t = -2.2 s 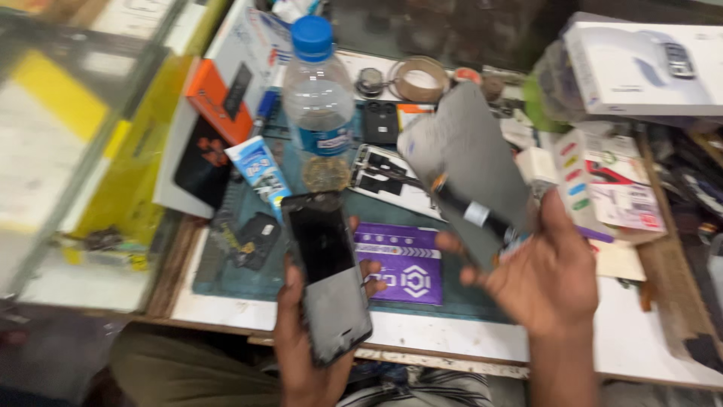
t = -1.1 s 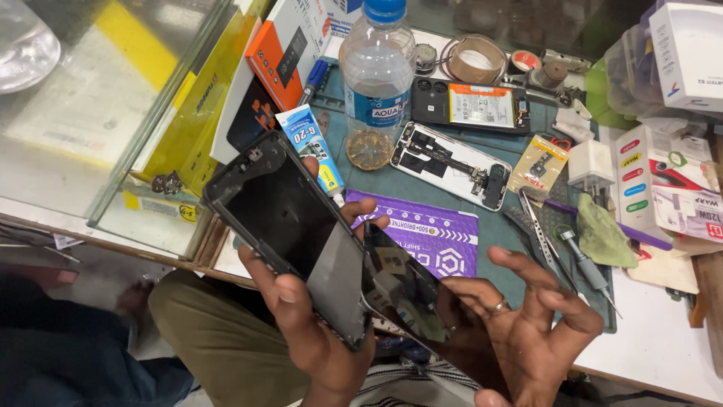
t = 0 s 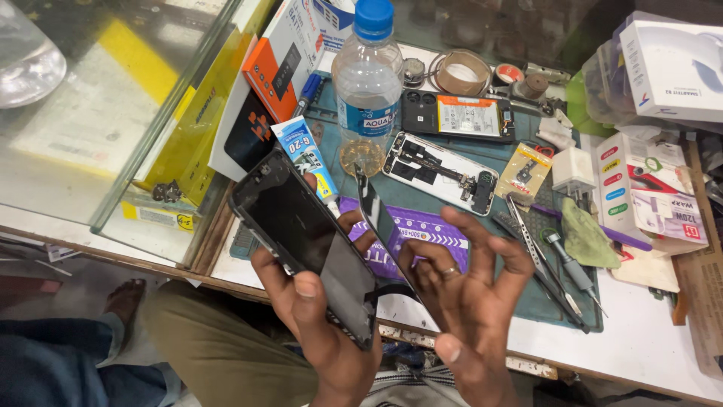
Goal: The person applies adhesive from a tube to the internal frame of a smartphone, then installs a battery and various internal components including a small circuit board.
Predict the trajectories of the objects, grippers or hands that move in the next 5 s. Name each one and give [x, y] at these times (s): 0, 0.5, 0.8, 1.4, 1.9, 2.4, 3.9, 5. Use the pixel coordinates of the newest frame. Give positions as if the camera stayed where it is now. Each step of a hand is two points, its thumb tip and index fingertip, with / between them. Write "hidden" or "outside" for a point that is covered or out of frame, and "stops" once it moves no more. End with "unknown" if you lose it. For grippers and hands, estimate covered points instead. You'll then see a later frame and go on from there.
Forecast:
phone frame with battery: [307, 246] [338, 253] [346, 249] [360, 254] [358, 250] [369, 252] [428, 226] [384, 266]
phone display panel: [398, 249] [402, 246] [384, 251] [401, 242] [393, 254] [380, 254] hidden hidden
left hand: [304, 278]/[285, 218] [350, 300]/[328, 227] [361, 307]/[332, 231] [344, 259]/[356, 232] [364, 264]/[343, 227] [381, 271]/[336, 211] [397, 238]/[362, 190] [326, 229]/[398, 209]
right hand: [441, 339]/[497, 235] [440, 323]/[478, 219] [424, 328]/[462, 221] [440, 312]/[434, 225] [433, 331]/[432, 237] [430, 336]/[442, 238] [475, 269]/[448, 225] [433, 357]/[429, 322]

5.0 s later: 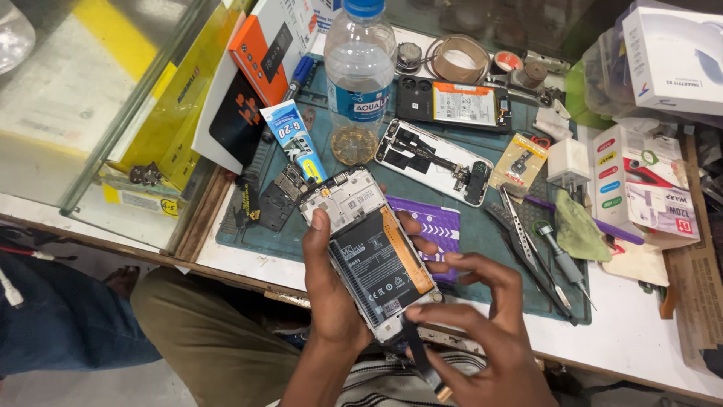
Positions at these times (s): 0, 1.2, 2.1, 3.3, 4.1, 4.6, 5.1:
phone frame with battery: [371, 254] [408, 276] [409, 269] [413, 244] [398, 231] [416, 226] [445, 209]
left hand: [311, 215]/[387, 196] [359, 236]/[433, 227] [359, 229]/[440, 224] [377, 255]/[384, 232] [353, 265]/[318, 208] [355, 249]/[364, 217] [369, 233]/[374, 217]
right hand: [418, 347]/[416, 311] [402, 286]/[442, 225] [407, 300]/[448, 219] [466, 264]/[456, 238] [448, 227]/[437, 210] [461, 225]/[457, 198] [545, 204]/[497, 202]

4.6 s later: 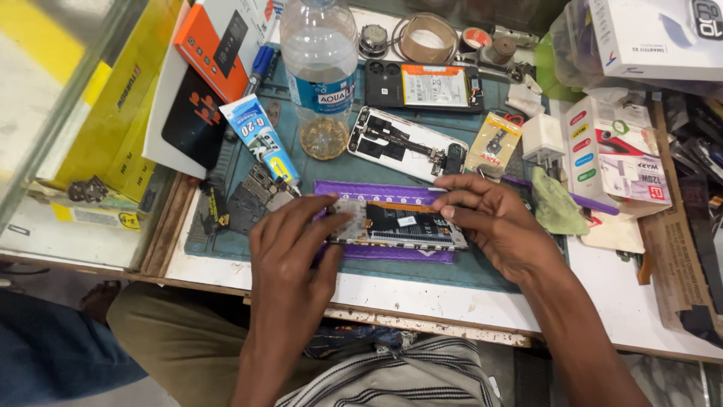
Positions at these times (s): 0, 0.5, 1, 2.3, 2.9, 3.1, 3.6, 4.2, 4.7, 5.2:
phone frame with battery: [395, 224] [423, 211] [415, 212] [407, 220] [386, 226] [386, 225] [378, 223] [378, 223] [378, 223] [386, 230]
phone motherboard: [269, 187] [269, 187] [269, 187] [269, 187] [269, 187] [269, 187] [272, 197] [346, 286] [392, 285] [339, 236]
left hand: [335, 250]/[342, 217] [347, 236]/[351, 218] [335, 239]/[328, 229] [329, 244]/[333, 225] [327, 254]/[329, 225] [323, 259]/[327, 220] [299, 229]/[222, 138] [304, 353]/[361, 211] [401, 335]/[381, 244] [350, 276]/[328, 194]
right hand: [445, 214]/[439, 186] [529, 190]/[479, 190] [476, 216]/[477, 196] [474, 219]/[464, 204] [463, 256]/[452, 243] [464, 259]/[449, 244] [482, 281]/[457, 247] [461, 255]/[450, 245] [407, 287]/[404, 243] [414, 243]/[430, 209]

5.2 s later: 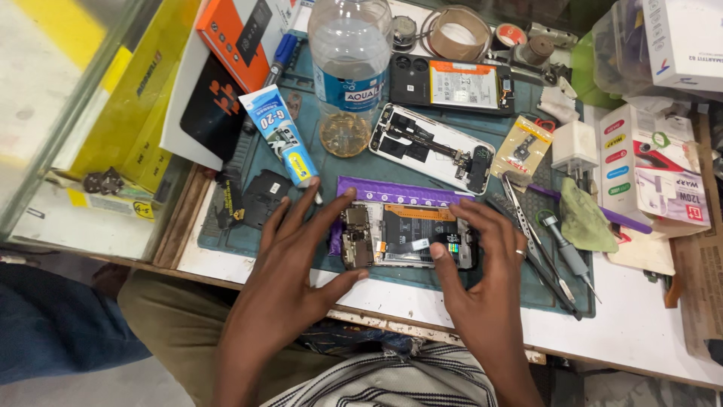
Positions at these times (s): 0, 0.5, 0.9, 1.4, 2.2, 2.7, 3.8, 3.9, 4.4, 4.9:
phone motherboard: [357, 236] [368, 227] [368, 230] [369, 229] [366, 226] [365, 227] [365, 225] stops
left hand: [366, 277]/[348, 192] [367, 268]/[358, 187] [368, 265]/[357, 194] [369, 261]/[365, 196] [370, 283]/[362, 242] [365, 280]/[364, 247] [353, 279]/[364, 245] stops
right hand: [434, 247]/[453, 213] [422, 255]/[421, 237] [426, 252]/[430, 229] [434, 246]/[438, 230] [422, 260]/[404, 245] [424, 256]/[401, 242] [412, 269]/[388, 248] [410, 266]/[388, 247] [415, 276]/[386, 249] [414, 276]/[383, 244]

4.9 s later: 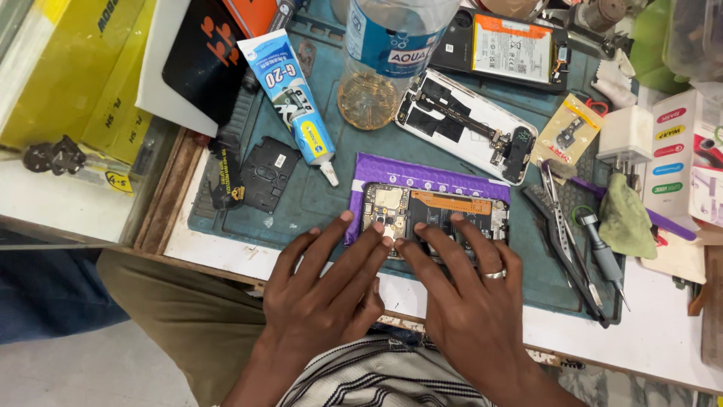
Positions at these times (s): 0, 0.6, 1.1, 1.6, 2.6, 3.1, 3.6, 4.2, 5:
phone motherboard: [385, 215] [438, 229] stops
small circuit board: [500, 149] [500, 149] [500, 149] [506, 148] [517, 238] [521, 238] [487, 224] [514, 231] [496, 238]
black flex ribbon cable: [461, 121] [461, 121] [461, 121] [466, 118] [470, 213] [471, 203] hidden hidden [485, 135]
left hand: [369, 277]/[383, 240] [374, 280]/[391, 239] [376, 282]/[389, 244] [376, 280]/[384, 246] [435, 275]/[419, 197] [449, 281]/[413, 190] [514, 262]/[520, 229] [515, 285]/[522, 266] [510, 248]/[500, 194]
right hand: [438, 278]/[407, 240] [432, 302]/[409, 245] [427, 319]/[409, 249] [507, 171]/[513, 133] [544, 256]/[545, 218] [548, 242]/[544, 217] [515, 250]/[520, 222] [545, 245]/[548, 227] [515, 266]/[521, 220]

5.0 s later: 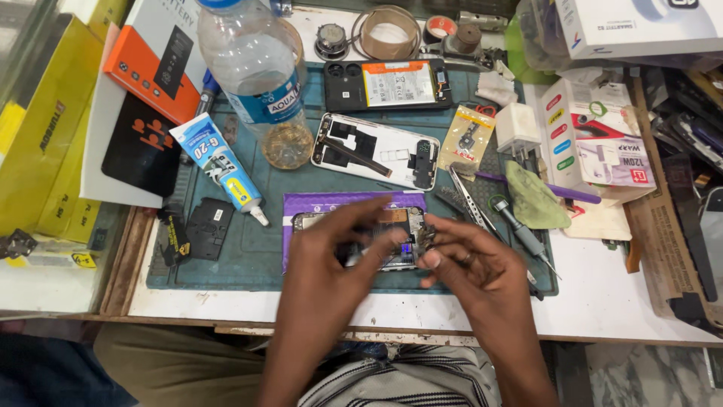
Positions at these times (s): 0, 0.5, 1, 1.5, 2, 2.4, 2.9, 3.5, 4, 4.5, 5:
small circuit board: [425, 240] [412, 261] [400, 296] [403, 310] [348, 264] [270, 263] [363, 265] [368, 261] [343, 253] [291, 250] [302, 258]
left hand: [399, 241]/[387, 201] [381, 269]/[400, 251] [388, 305]/[375, 291] [386, 317]/[373, 307] [339, 276]/[322, 283] [246, 283]/[236, 283] [351, 278]/[335, 290] [355, 276]/[346, 288] [334, 264]/[328, 276] [285, 260]/[278, 263] [303, 269]/[292, 270]
right hand: [429, 257]/[429, 218] [426, 283]/[437, 232] [397, 303]/[415, 256] [397, 317]/[405, 258] [389, 308]/[399, 268] [359, 369]/[358, 318] [369, 291]/[373, 273] [372, 282]/[371, 272] [378, 281]/[379, 274] [461, 153]/[449, 147] [455, 163]/[441, 155]

